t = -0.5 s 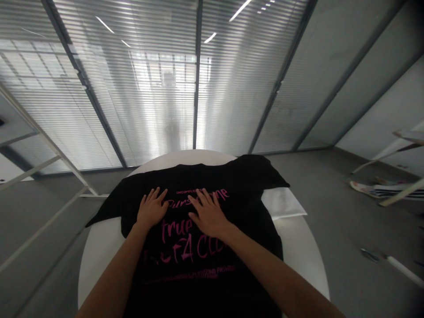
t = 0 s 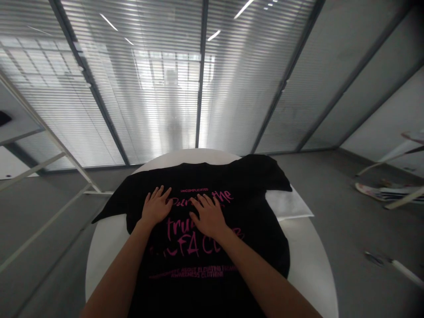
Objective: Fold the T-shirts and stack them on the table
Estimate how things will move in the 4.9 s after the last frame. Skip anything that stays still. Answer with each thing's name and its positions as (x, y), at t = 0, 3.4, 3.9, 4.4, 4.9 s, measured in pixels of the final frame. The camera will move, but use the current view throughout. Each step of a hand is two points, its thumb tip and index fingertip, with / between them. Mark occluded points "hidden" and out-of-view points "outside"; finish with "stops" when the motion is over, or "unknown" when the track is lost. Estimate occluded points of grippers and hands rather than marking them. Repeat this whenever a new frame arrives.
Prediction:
black T-shirt with pink lettering: (202, 237) hidden (204, 231) (203, 226) (202, 226)
right hand: (191, 211)/(191, 198) (195, 203)/(195, 193) stops

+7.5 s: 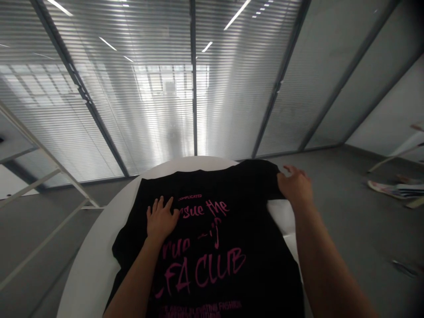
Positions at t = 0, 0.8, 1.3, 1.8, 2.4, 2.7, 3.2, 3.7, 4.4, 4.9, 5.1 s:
right hand: (280, 176)/(283, 167) (275, 179)/(277, 170) (279, 177)/(281, 171) (276, 178)/(280, 170) (278, 172)/(282, 163) (280, 176)/(285, 175) (273, 180)/(272, 174) (237, 187)/(229, 170) (250, 201)/(241, 185) (260, 200)/(243, 189) (260, 199)/(245, 193)

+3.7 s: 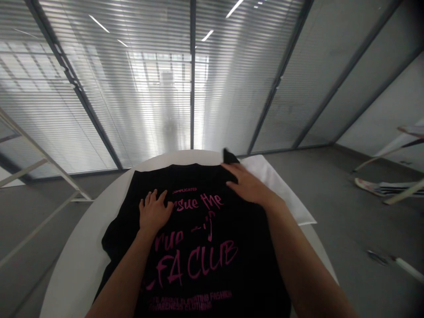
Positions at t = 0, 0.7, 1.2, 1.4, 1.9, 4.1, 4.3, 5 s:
black T-shirt with pink lettering: (193, 236) (193, 236) (192, 236) (192, 236) (192, 235) (192, 236) (182, 240) (144, 245)
right hand: (232, 180)/(225, 163) (245, 195)/(237, 178) (255, 193)/(239, 183) (255, 192)/(240, 186) (242, 189)/(246, 196) (219, 208)/(204, 202) (201, 225)/(201, 202) (120, 238)/(121, 207)

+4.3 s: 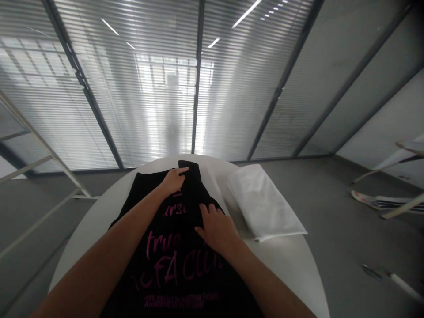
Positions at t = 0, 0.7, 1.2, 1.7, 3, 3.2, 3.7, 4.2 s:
black T-shirt with pink lettering: (179, 242) (144, 245) (154, 242) (153, 242) (176, 237) (176, 235) (181, 233) (181, 239)
left hand: (184, 178)/(188, 169) (141, 167)/(147, 160) (133, 188)/(133, 181) (136, 194)/(134, 188) (157, 207)/(160, 194) (160, 200)/(161, 186) (161, 200)/(156, 186) (163, 219)/(164, 198)
right hand: (198, 229)/(199, 207) (124, 237)/(126, 209) (143, 252)/(133, 244) (179, 217)/(175, 202) (199, 211)/(196, 204) (202, 203)/(198, 197) (201, 205)/(203, 192) (202, 223)/(196, 197)

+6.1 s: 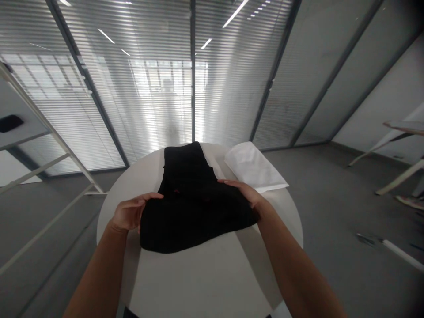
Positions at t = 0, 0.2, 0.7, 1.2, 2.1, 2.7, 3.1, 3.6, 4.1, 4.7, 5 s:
black T-shirt with pink lettering: (192, 198) (191, 204) (192, 204) (193, 205) (191, 211) (195, 211) (192, 210) (188, 210) (187, 208) (189, 208) (193, 212)
right hand: (225, 184)/(217, 182) (222, 187)/(217, 186) (215, 206)/(213, 192) (214, 188)/(212, 190) (217, 183)/(215, 189) (213, 189)/(209, 187) (214, 192)/(210, 188) (210, 205)/(206, 181) (222, 194)/(213, 181) (231, 216)/(224, 213) (244, 238)/(231, 237)

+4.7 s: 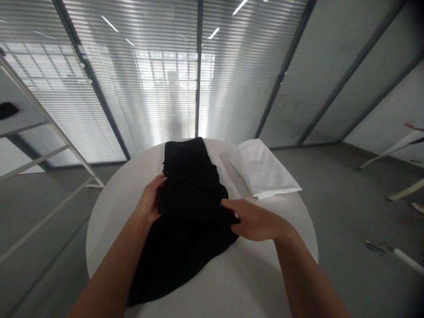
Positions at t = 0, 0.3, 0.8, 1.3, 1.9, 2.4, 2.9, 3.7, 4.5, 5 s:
black T-shirt with pink lettering: (187, 213) (192, 218) (191, 216) (188, 218) (186, 222) (186, 221) (188, 220) (191, 223) stops
left hand: (171, 180)/(171, 177) (175, 192)/(180, 178) (165, 212)/(168, 211) (146, 234)/(146, 241) (143, 255)/(149, 253) (163, 184)/(155, 189) (167, 186)/(161, 186) (173, 188)/(169, 191) (168, 192)/(162, 197) (169, 184)/(164, 185)
right hand: (237, 225)/(228, 221) (252, 254)/(236, 252) (243, 270)/(244, 266) (237, 288)/(248, 273) (209, 216)/(202, 210) (215, 197)/(215, 188) (220, 202)/(215, 200) (220, 193)/(221, 181) (223, 190)/(226, 179) (223, 192)/(219, 185)

